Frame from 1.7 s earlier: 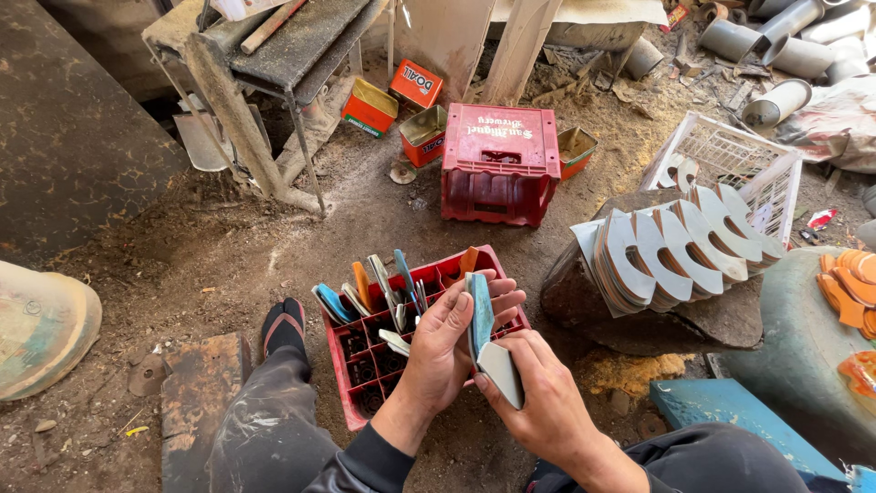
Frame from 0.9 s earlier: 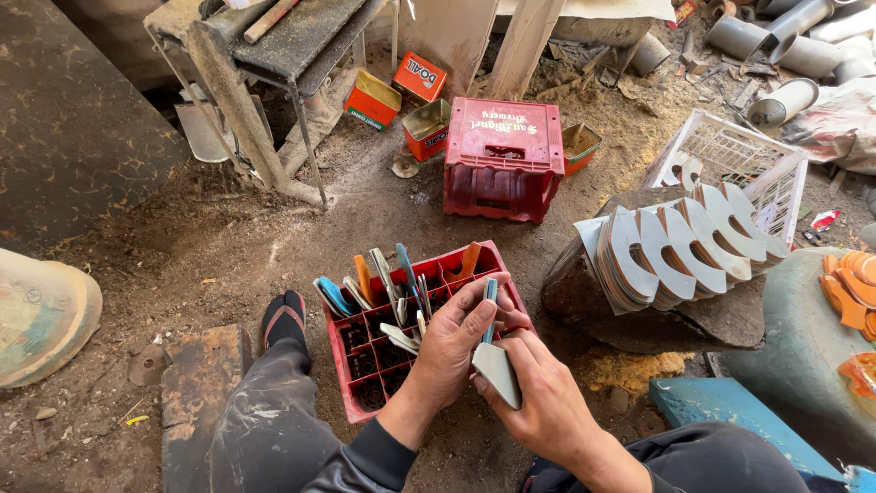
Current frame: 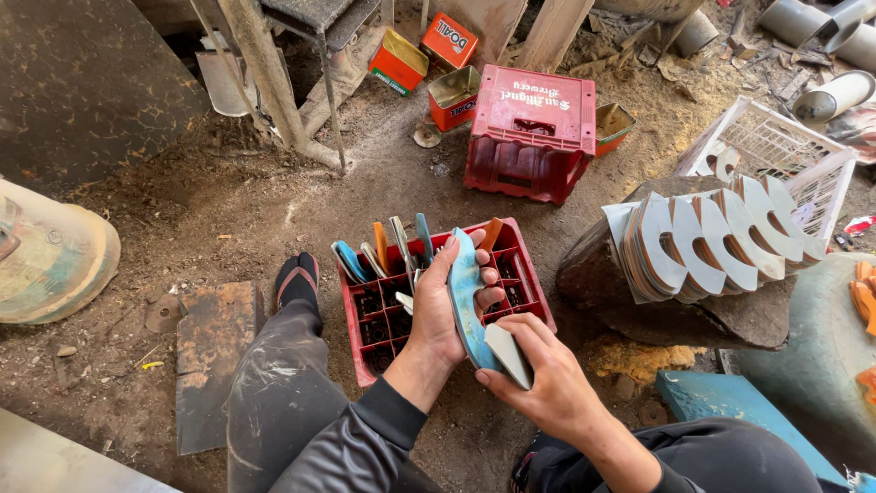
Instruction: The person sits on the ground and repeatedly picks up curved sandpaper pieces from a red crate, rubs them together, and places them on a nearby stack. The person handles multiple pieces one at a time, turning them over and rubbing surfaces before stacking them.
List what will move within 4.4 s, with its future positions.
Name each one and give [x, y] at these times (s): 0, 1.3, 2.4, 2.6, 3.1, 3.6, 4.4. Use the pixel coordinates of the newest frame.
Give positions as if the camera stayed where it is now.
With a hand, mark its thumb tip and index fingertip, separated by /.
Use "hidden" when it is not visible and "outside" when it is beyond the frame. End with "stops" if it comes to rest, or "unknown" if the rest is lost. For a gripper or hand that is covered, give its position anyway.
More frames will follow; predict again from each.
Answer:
blue curved piece: [464, 299] [451, 309] [454, 317] [454, 318] [451, 317] [452, 306] [454, 305]
grey curved piece: [509, 355] [546, 356] [543, 356] [543, 354] [541, 356] [530, 346] [539, 349]
left hand: [451, 241]/[482, 232] [431, 245]/[474, 231] [442, 255]/[471, 240] [442, 255]/[472, 242] [440, 256]/[471, 241] [434, 243]/[476, 229] [432, 239]/[480, 245]
right hand: [479, 377]/[495, 329] [510, 367]/[497, 345] [511, 371]/[498, 344] [511, 373]/[499, 342] [509, 372]/[499, 346] [498, 364]/[489, 328] [502, 364]/[498, 328]

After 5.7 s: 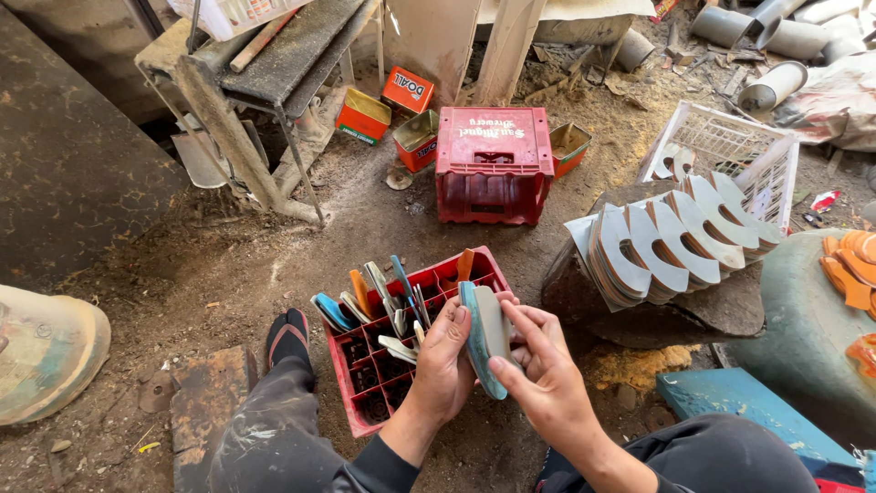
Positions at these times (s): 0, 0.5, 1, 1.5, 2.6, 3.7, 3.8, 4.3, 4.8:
blue curved piece: [474, 340] [476, 349] [474, 350] [477, 348] [473, 337] [427, 339] stops
grey curved piece: [491, 333] [489, 337] [486, 337] [490, 335] [484, 339] [437, 329] stops
left hand: [457, 306]/[486, 292] [464, 311]/[492, 296] [464, 313]/[491, 297] [465, 313]/[492, 301] [468, 316]/[493, 301] [407, 284]/[443, 280] [407, 283]/[443, 280] [409, 282]/[444, 278] [399, 280]/[442, 275]
right hand: [493, 363]/[501, 305] [488, 365]/[497, 313] [484, 368]/[495, 316] [489, 362]/[502, 315] [480, 369]/[493, 317] [451, 399]/[460, 357] [453, 398]/[462, 358] [453, 399]/[461, 358] [447, 409]/[456, 340]

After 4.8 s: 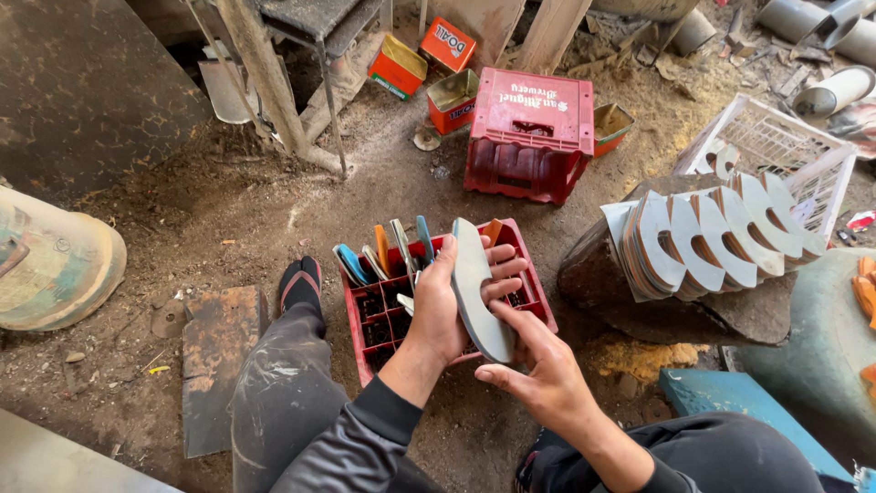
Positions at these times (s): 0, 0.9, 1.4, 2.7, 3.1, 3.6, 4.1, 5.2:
grey curved piece: [471, 292] [457, 299] [454, 287] [454, 319] [471, 317] [467, 338] [461, 345] [610, 254]
left hand: [443, 241]/[487, 241] [445, 242]/[491, 240] [436, 225]/[487, 232] [471, 250]/[472, 265] [484, 257]/[481, 267] [477, 244]/[476, 279] [464, 254]/[459, 285] [476, 247]/[507, 260]
right hand: [478, 376]/[493, 309] [476, 384]/[485, 327] [486, 367]/[479, 321] [485, 347]/[474, 356] [482, 321]/[471, 347] [480, 324]/[476, 351] [465, 339]/[473, 367] [616, 307]/[619, 291]

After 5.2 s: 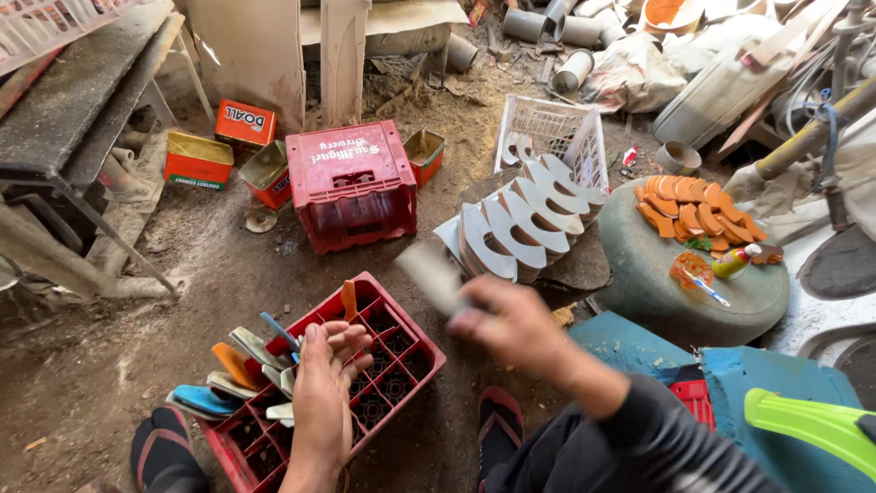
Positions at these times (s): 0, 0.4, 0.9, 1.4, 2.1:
grey curved piece: [438, 281] [573, 160] [568, 166] [525, 202] [525, 202]
left hand: [305, 332]/[347, 328] [323, 346]/[346, 350] [341, 343]/[358, 345] [79, 374]/[109, 362] [63, 389]/[94, 378]
right hand: [462, 325]/[462, 308] [572, 179]/[588, 165] [567, 182]/[584, 172] [367, 285]/[361, 266] [287, 358]/[291, 335]

